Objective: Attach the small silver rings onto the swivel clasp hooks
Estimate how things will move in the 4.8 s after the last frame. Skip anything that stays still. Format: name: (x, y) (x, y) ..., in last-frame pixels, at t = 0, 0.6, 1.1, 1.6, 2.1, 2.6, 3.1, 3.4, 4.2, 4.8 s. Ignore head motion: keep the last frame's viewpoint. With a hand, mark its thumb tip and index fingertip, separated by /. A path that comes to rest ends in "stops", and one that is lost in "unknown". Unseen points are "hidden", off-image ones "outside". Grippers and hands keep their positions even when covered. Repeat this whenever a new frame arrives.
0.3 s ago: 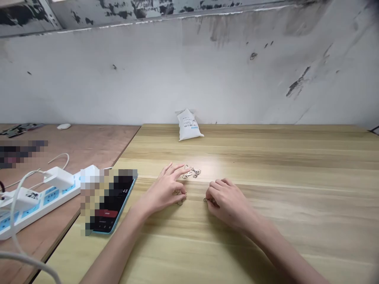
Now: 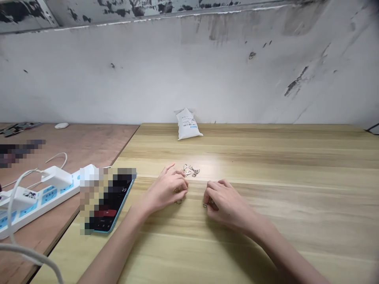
silver swivel clasp hook: (205, 205) (201, 196) (199, 191) (199, 192) (200, 187) (202, 187) (202, 187) (201, 187) (197, 190) (198, 188)
small silver ring: hidden (191, 187) (195, 191) (197, 193) (198, 188) hidden hidden hidden hidden (197, 187)
left hand: (185, 191)/(184, 194) (190, 188)/(191, 191) (194, 191)/(193, 192) (196, 193)/(197, 193) (199, 190)/(199, 191) (201, 189)/(201, 190) (200, 187)/(200, 189) (199, 186)/(199, 188) (199, 193)/(195, 190) (198, 189)/(197, 190)
right hand: (215, 203)/(209, 204) (207, 196)/(201, 200) (203, 193)/(201, 195) (204, 193)/(202, 195) (198, 194)/(193, 191) (200, 191)/(194, 189) (201, 189)/(196, 191) (201, 189)/(196, 191) (199, 192)/(193, 193) (200, 190)/(196, 193)

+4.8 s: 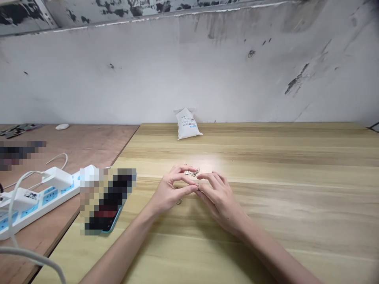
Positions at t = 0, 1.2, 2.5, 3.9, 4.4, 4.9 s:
silver swivel clasp hook: (198, 187) (202, 185) (198, 184) (189, 177) (185, 173) (185, 173)
small silver ring: (197, 186) (199, 184) (199, 181) (187, 176) (180, 175) (180, 175)
small silver ring: hidden hidden hidden hidden (177, 189) (181, 182)
left hand: (198, 188)/(197, 190) (199, 187)/(202, 184) (198, 181)/(197, 183) (188, 175)/(188, 176) (176, 187)/(177, 187) (180, 182)/(182, 186)
right hand: (200, 189)/(197, 192) (206, 185)/(203, 189) (198, 186)/(195, 188) (208, 181)/(207, 179) (231, 191)/(234, 198) (228, 197)/(228, 201)

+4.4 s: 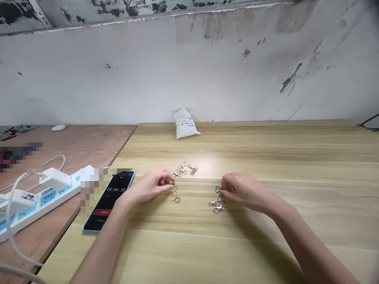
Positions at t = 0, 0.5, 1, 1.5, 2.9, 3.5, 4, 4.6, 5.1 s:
silver swivel clasp hook: (218, 191) (216, 193) (209, 189) (204, 193) (195, 185) (194, 185) (196, 189) (196, 187) (195, 182)
small silver ring: (175, 188) (179, 180) (184, 177) (187, 183) (191, 186) (193, 186) (193, 187) (193, 187) (193, 183)
left hand: (174, 185)/(175, 186) (178, 181)/(180, 185) (182, 179)/(188, 180) (186, 185)/(189, 186) (190, 184)/(187, 189) (193, 186)/(190, 189) (194, 186)/(192, 188) (191, 188)/(189, 190) (181, 186)/(185, 182)
right hand: (228, 189)/(231, 195) (226, 194)/(225, 198) (210, 190)/(210, 192) (211, 193)/(209, 197) (201, 185)/(198, 186) (197, 190)/(191, 185) (198, 188)/(191, 187) (199, 189)/(196, 191) (200, 185)/(196, 183)

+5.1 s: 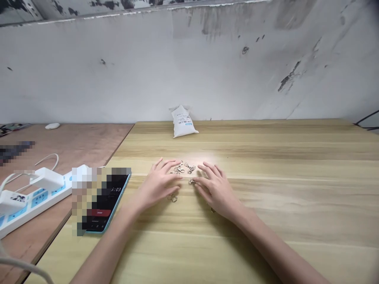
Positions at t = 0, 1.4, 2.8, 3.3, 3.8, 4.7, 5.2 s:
silver swivel clasp hook: hidden hidden (223, 203) (204, 181) (198, 183) stops
small silver ring: hidden (185, 184) (186, 182) (189, 182) (190, 182) stops
left hand: (179, 185)/(182, 181) (182, 184)/(187, 187) (185, 182)/(184, 184) (187, 181)/(188, 183) stops
right hand: (198, 184)/(193, 182) (210, 186)/(209, 188) (238, 204)/(237, 209) (208, 181)/(204, 183) (202, 184)/(199, 186) stops

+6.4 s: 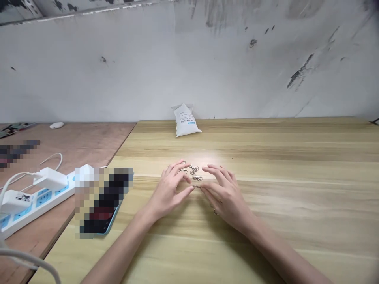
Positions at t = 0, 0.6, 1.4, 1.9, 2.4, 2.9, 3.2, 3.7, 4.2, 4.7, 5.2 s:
silver swivel clasp hook: (198, 187) (198, 186) (199, 187) (198, 187) (204, 178) stops
small silver ring: (195, 186) (195, 185) (196, 187) (195, 187) (202, 181) stops
silver swivel clasp hook: hidden hidden hidden hidden (216, 207) (214, 208) (214, 213) (205, 195) (199, 188) (197, 189) (197, 190)
small silver ring: hidden hidden hidden hidden hidden (180, 194) (184, 194) (190, 194) (190, 190) (192, 190) (193, 191)
silver swivel clasp hook: hidden hidden hidden hidden (218, 213) (222, 217) (217, 225) (213, 219) stops
left hand: (190, 186)/(190, 184) (192, 185)/(198, 186) (194, 187)/(199, 185) (192, 185)/(194, 190) (183, 196)/(180, 196) (181, 195)/(180, 197) (181, 196)/(181, 198) (188, 193)/(191, 195) (187, 190)/(190, 192) (190, 189)/(191, 192) (191, 192)/(191, 194)
right hand: (204, 187)/(199, 189) (204, 187)/(199, 190) (204, 186)/(201, 190) (204, 186)/(202, 192) (215, 185)/(212, 187) (221, 206)/(220, 213) (222, 212)/(221, 215) (210, 197)/(207, 200) (204, 191)/(200, 188) (205, 188)/(201, 191) (205, 188)/(201, 192)

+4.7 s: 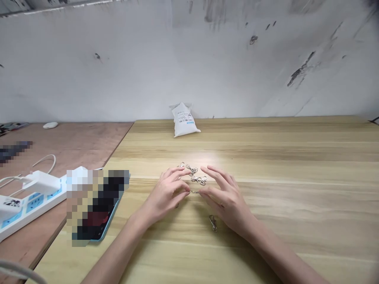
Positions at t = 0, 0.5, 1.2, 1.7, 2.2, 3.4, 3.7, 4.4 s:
right hand: (205, 190)/(201, 193) (204, 190)/(200, 194) (200, 194)/(193, 196) (204, 190)/(200, 192) (206, 190)/(203, 193) (206, 190)/(204, 195) (206, 190)/(203, 196) (209, 190)/(201, 194)

